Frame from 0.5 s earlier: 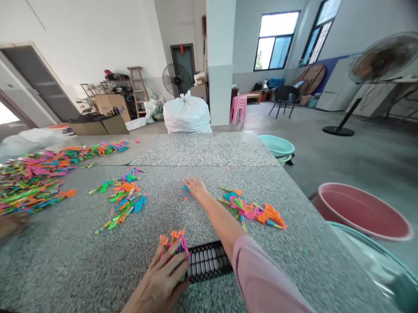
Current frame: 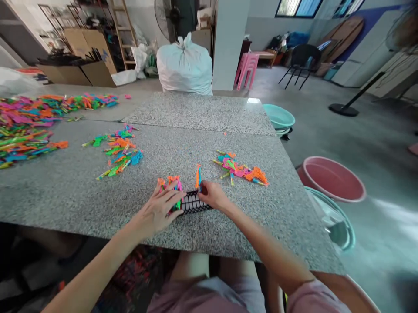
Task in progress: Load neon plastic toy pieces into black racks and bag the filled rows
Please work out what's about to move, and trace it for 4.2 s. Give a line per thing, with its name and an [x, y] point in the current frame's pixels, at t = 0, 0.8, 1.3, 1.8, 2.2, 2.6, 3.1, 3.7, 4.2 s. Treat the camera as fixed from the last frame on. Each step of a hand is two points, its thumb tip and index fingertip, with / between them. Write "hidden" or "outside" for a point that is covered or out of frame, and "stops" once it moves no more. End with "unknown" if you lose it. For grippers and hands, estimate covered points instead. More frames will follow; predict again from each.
blue and orange toy pieces: [199, 178] [229, 273] [235, 293] outside [223, 282] [207, 257] [207, 259] [188, 203] [183, 204]
left hand: [181, 211]/[186, 198] [223, 274]/[223, 269] unknown
right hand: [200, 195]/[198, 192] [222, 271]/[231, 272] unknown

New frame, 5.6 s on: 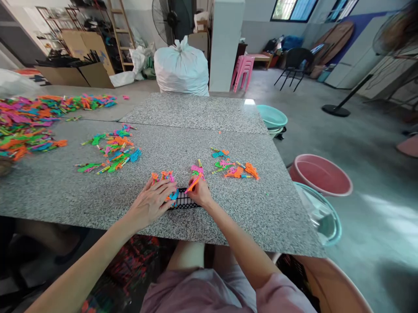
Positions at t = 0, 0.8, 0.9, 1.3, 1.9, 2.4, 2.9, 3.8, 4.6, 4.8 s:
pink and green toy pieces: [197, 170] [194, 168] [197, 171] [196, 189] [177, 194] hidden hidden hidden hidden hidden
green and pink toy pieces: hidden hidden hidden [222, 166] [222, 166] [224, 166] [207, 170] [175, 179] hidden hidden
left hand: [173, 200]/[177, 191] [173, 200]/[180, 191] [173, 200]/[179, 192] [172, 198]/[179, 191] [171, 200]/[182, 182] [176, 198]/[178, 189] [175, 199]/[179, 190] [174, 195]/[179, 175] [171, 196]/[178, 185] [172, 196]/[178, 186]
right hand: [188, 192]/[186, 187] [192, 173]/[185, 170] [199, 167]/[194, 167] [188, 198]/[187, 199] [178, 201]/[178, 199] [217, 177]/[212, 174] unknown

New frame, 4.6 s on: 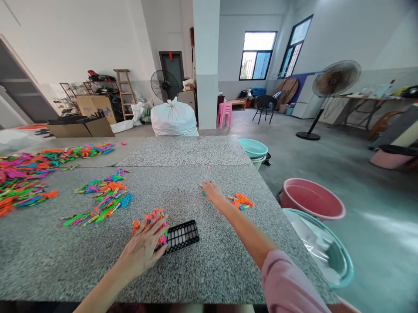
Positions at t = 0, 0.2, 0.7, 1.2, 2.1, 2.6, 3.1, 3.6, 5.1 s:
teal toy piece with striped stem: [205, 189] [204, 192] [209, 210] stops
orange and pink toy pieces: [235, 203] [235, 203] [232, 205] [227, 204] [163, 240] [164, 239] [164, 239] [164, 239] hidden
orange toy piece with striped stem: [244, 200] [244, 200] [244, 200] [244, 200] [244, 200] [242, 218] [247, 214] [196, 219] [166, 234]
right hand: [207, 191]/[202, 188] [206, 193]/[201, 188] [242, 209]/[236, 205] [235, 212]/[231, 210] [171, 251]/[172, 239] [243, 233]/[226, 224] [238, 226]/[242, 216] [191, 228]/[189, 224] [180, 216]/[182, 210]

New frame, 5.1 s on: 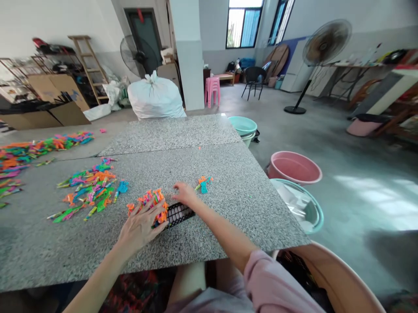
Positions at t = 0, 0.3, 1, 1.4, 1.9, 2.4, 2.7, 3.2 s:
teal toy piece with striped stem: [203, 186] [202, 180] [184, 227] [184, 246] [198, 261] [203, 277] [197, 278] [201, 277]
left hand: [164, 219]/[165, 206] [164, 220]/[165, 205] [184, 230]/[186, 224] [189, 247]/[192, 238] [195, 271]/[202, 262] [199, 288]/[207, 282] [204, 279]/[207, 271] [199, 269]/[206, 272]
right hand: [174, 194]/[176, 189] [204, 187]/[203, 182] [193, 239]/[197, 226] [191, 242]/[200, 240] [193, 267]/[200, 273] [196, 288]/[204, 297] [201, 270]/[207, 275] [201, 274]/[210, 268]

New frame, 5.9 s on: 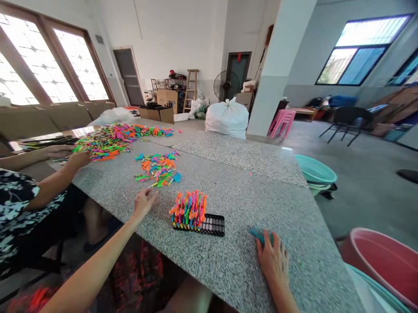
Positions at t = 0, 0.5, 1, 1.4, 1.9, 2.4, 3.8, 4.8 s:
teal toy piece with striped stem: [259, 235] [259, 235] [263, 234] [268, 241] [268, 241] [267, 237] [204, 211] hidden
blue plastic toy piece: [176, 177] [195, 186] [221, 169] [240, 234] [227, 228] [229, 227] [224, 222] hidden
left hand: [157, 188]/[153, 188] [188, 187]/[187, 183] [215, 179]/[210, 177] [235, 256]/[230, 251] [203, 213]/[206, 211] [200, 214]/[205, 212] [203, 217]/[201, 218] [200, 216]/[209, 209]
right hand: [259, 239]/[264, 232] [259, 238]/[264, 233] [259, 236]/[260, 228] [230, 243]/[228, 246] [213, 240]/[216, 238] [274, 251]/[269, 250] [225, 236]/[226, 235] unknown

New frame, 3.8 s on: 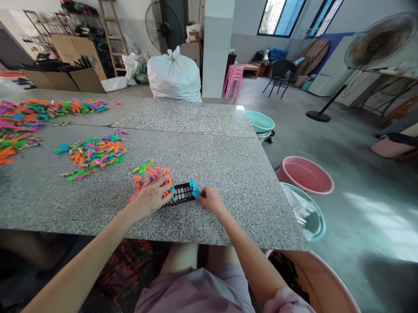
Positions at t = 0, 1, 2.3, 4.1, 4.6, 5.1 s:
blue plastic toy piece: [194, 188] hidden [172, 181] stops
green plastic toy piece: [144, 167] [144, 167] [211, 186] [176, 189] stops
bunch of mixed neon toy pieces: [97, 154] [97, 154] [97, 154] [97, 154] [94, 155] [126, 164]
left hand: [172, 192]/[170, 193] [169, 192]/[176, 182] [169, 191]/[175, 183] [176, 197]/[179, 187] [109, 160]/[99, 158] [130, 160]/[120, 156]

